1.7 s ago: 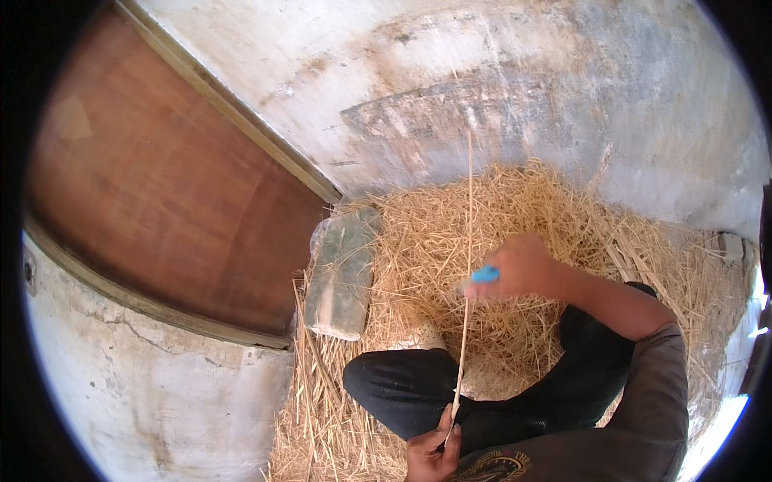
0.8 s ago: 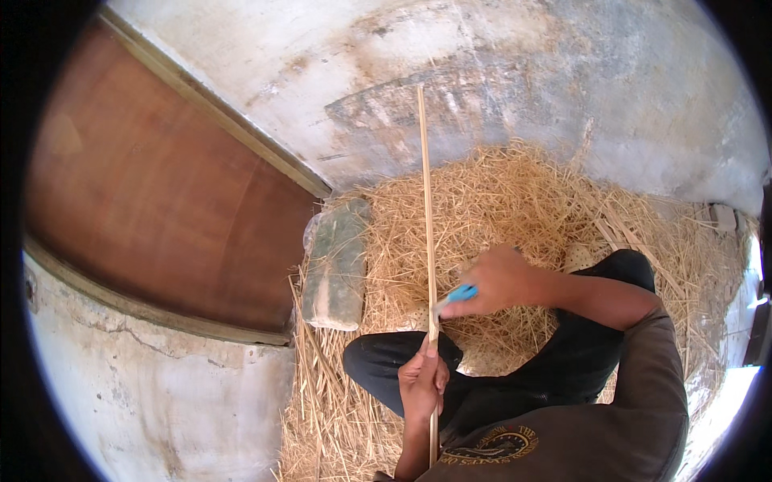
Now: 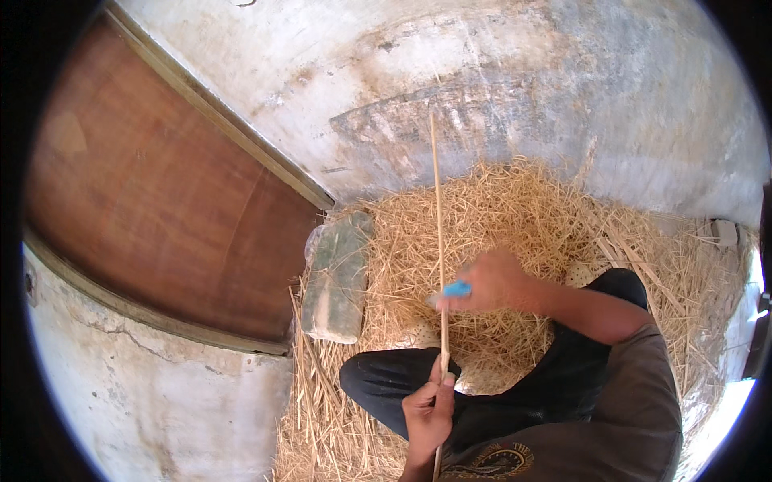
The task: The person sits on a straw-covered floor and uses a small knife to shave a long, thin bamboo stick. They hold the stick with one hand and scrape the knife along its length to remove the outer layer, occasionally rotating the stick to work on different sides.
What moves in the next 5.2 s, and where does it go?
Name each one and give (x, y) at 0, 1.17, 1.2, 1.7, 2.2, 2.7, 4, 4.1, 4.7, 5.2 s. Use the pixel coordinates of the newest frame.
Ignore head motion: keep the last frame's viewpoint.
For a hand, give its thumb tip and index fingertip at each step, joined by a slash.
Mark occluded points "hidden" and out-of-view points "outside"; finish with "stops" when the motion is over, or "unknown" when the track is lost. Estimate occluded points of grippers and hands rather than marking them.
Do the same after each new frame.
long thin bamboo stick: (443, 289) (486, 310) (486, 310) (512, 326) (450, 290) (448, 286) (471, 313) (476, 312) (485, 301) (445, 298)
small blue-handled knife: (454, 290) (502, 187) (502, 183) (489, 242) (467, 313) (466, 284) (486, 220) (490, 203) (477, 243) (464, 284)
left hand: (449, 378)/(448, 364) (462, 440)/(466, 430) (462, 440)/(465, 431) (454, 447)/(463, 439) (450, 356)/(452, 334) (460, 355)/(454, 334) (467, 411)/(462, 390) (469, 417)/(463, 396) (449, 442)/(452, 436) (450, 375)/(450, 358)
right hand: (442, 309)/(479, 287) (481, 195)/(518, 203) (484, 191)/(520, 198) (555, 140)/(580, 167) (459, 335)/(496, 306) (454, 293)/(491, 272) (471, 232)/(509, 227) (474, 217)/(512, 213) (524, 136)/(549, 163) (451, 307)/(491, 283)

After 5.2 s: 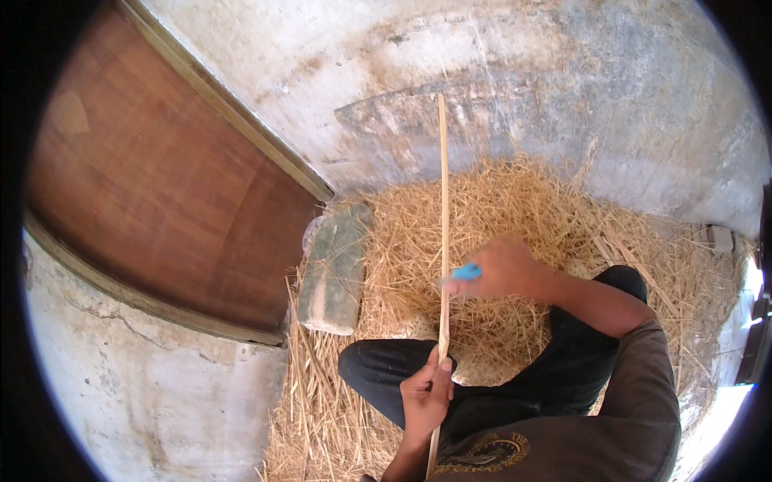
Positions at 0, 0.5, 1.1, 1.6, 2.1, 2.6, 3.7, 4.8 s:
long thin bamboo stick: (445, 287) (437, 282) (445, 294) (459, 290) (459, 290) (495, 298) (440, 280) (492, 303)
small blue-handled knife: (463, 274) (454, 303) (464, 275) (485, 212) (480, 206) hidden (457, 284) (525, 153)
left hand: (449, 363)/(448, 346) (444, 370)/(436, 350) (446, 377)/(439, 356) (452, 387)/(453, 373) (451, 384)/(453, 380) (454, 430)/(454, 419) (450, 364)/(440, 343) (461, 425)/(467, 426)
right hand: (451, 295)/(490, 274) (446, 318)/(482, 290) (451, 300)/(488, 279) (464, 240)/(502, 237) (459, 217)/(497, 224) (538, 124)/(559, 153) (446, 303)/(480, 284) (504, 150)/(534, 171)

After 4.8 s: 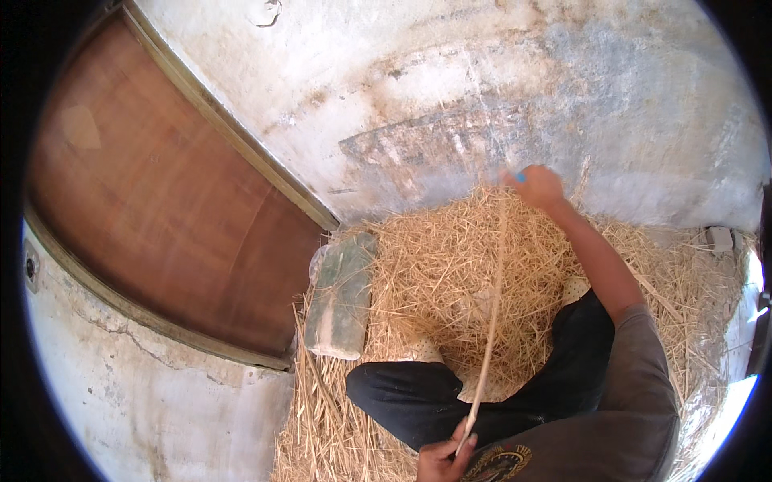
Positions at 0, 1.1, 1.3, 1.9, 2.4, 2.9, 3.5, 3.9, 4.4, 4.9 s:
long thin bamboo stick: (493, 319) (459, 315) (452, 310) (459, 314) (457, 315) (480, 314) (452, 301) (461, 301) (449, 312) (480, 319)
small blue-handled knife: (520, 177) (475, 289) (466, 332) (480, 270) (468, 278) (497, 179) (482, 287) (474, 288) (465, 303) (497, 201)
left hand: (467, 436)/(473, 437) (453, 371)/(466, 355) (449, 370)/(462, 354) (457, 383)/(462, 364) (461, 386)/(459, 365) (473, 418)/(471, 399) (457, 381)/(451, 361) (464, 389)/(459, 369) (457, 395)/(451, 375) (472, 419)/(466, 395)
right hand: (500, 175)/(530, 193) (461, 309)/(493, 293) (459, 354)/(487, 322) (464, 285)/(496, 277) (455, 294)/(485, 281) (480, 187)/(512, 196) (469, 305)/(502, 292) (459, 301)/(493, 282) (454, 323)/(476, 301) (478, 206)/(511, 216)

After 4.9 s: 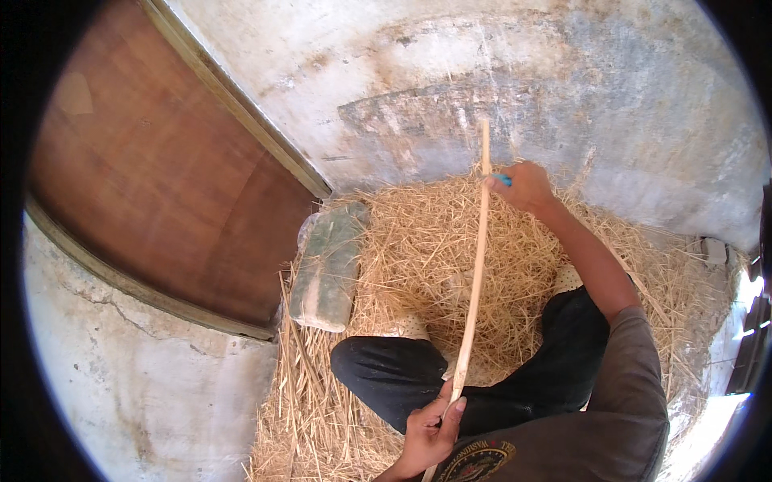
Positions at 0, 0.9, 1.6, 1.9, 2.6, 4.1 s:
long thin bamboo stick: (475, 299) (447, 279) (449, 285) (457, 285) (511, 289) (444, 280)
small blue-handled knife: (501, 178) (465, 284) (464, 284) (476, 240) hidden (461, 263)
left hand: (461, 404)/(456, 379) (447, 370)/(440, 349) (446, 382)/(442, 360) (454, 385)/(446, 359) (468, 418)/(469, 393) (440, 366)/(439, 340)
right hand: (480, 181)/(513, 195) (454, 299)/(490, 279) (452, 306)/(486, 285) (463, 259)/(497, 245) (545, 136)/(564, 168) (446, 281)/(481, 262)

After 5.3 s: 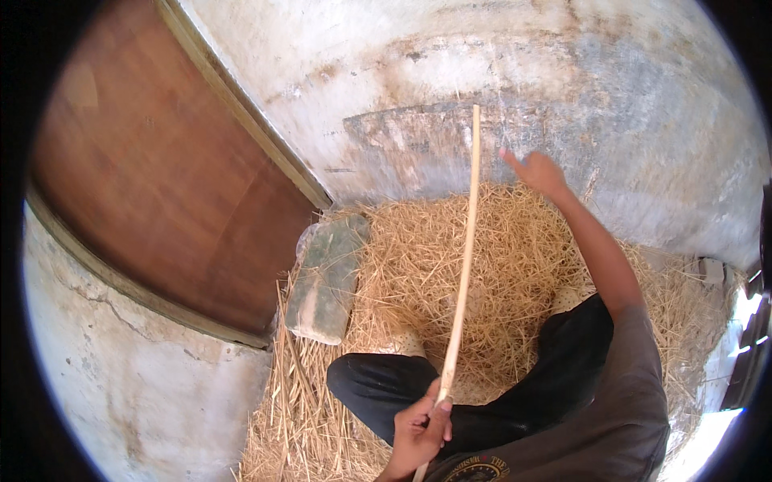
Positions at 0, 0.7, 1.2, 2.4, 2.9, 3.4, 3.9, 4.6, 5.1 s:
long thin bamboo stick: (463, 294) (432, 295) (449, 303) (473, 291) (491, 297) (445, 293) (441, 298) (447, 305) (450, 307)
small blue-handled knife: hidden (468, 316) (469, 268) (503, 149) (502, 189) (498, 241) (462, 302) (460, 297) (463, 273)
left hand: (449, 403)/(446, 378) (433, 379)/(428, 356) (446, 388)/(443, 364) (453, 401)/(456, 379) (457, 419)/(458, 397) (438, 391)/(433, 365) (442, 395)/(433, 370) (445, 398)/(444, 381) (445, 406)/(440, 381)
right hand: (502, 153)/(532, 179) (453, 336)/(483, 310) (452, 274)/(487, 267) (486, 156)/(519, 167) (541, 109)/(560, 142) (483, 269)/(517, 254) (448, 322)/(486, 295) (448, 319)/(484, 291) (449, 288)/(481, 276)

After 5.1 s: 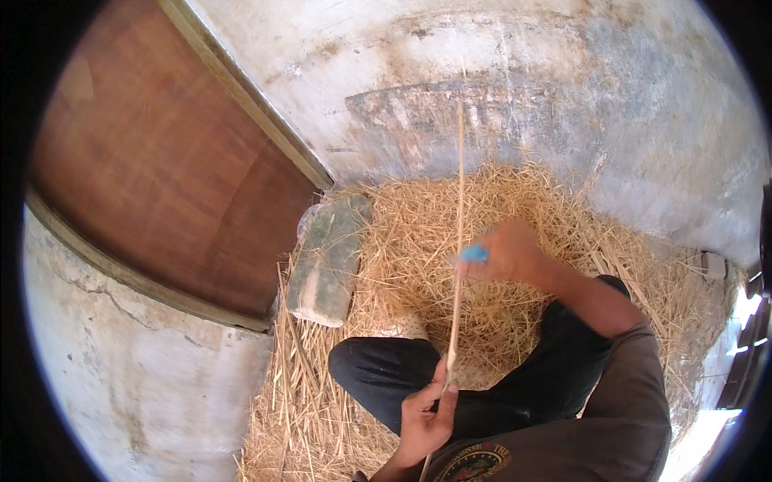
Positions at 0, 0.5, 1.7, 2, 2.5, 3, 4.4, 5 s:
long thin bamboo stick: (458, 289) (477, 297) (462, 288) (468, 283) (475, 284) (495, 292) (440, 281) (460, 288)
small blue-handled knife: (472, 254) (494, 201) (490, 211) (493, 190) (497, 171) (522, 147) (464, 280) (482, 227)
left hand: (452, 392)/(447, 366) (466, 398)/(463, 373) (449, 400)/(446, 375) (455, 401)/(460, 388) (458, 398)/(460, 400) (467, 409)/(466, 385) (435, 376)/(434, 348) (451, 384)/(452, 352)
right hand: (458, 269)/(489, 257) (465, 268)/(497, 257) (469, 237)/(503, 236) (469, 223)/(507, 223) (474, 192)/(512, 197) (498, 158)/(532, 175) (450, 302)/(488, 279) (463, 243)/(498, 238)

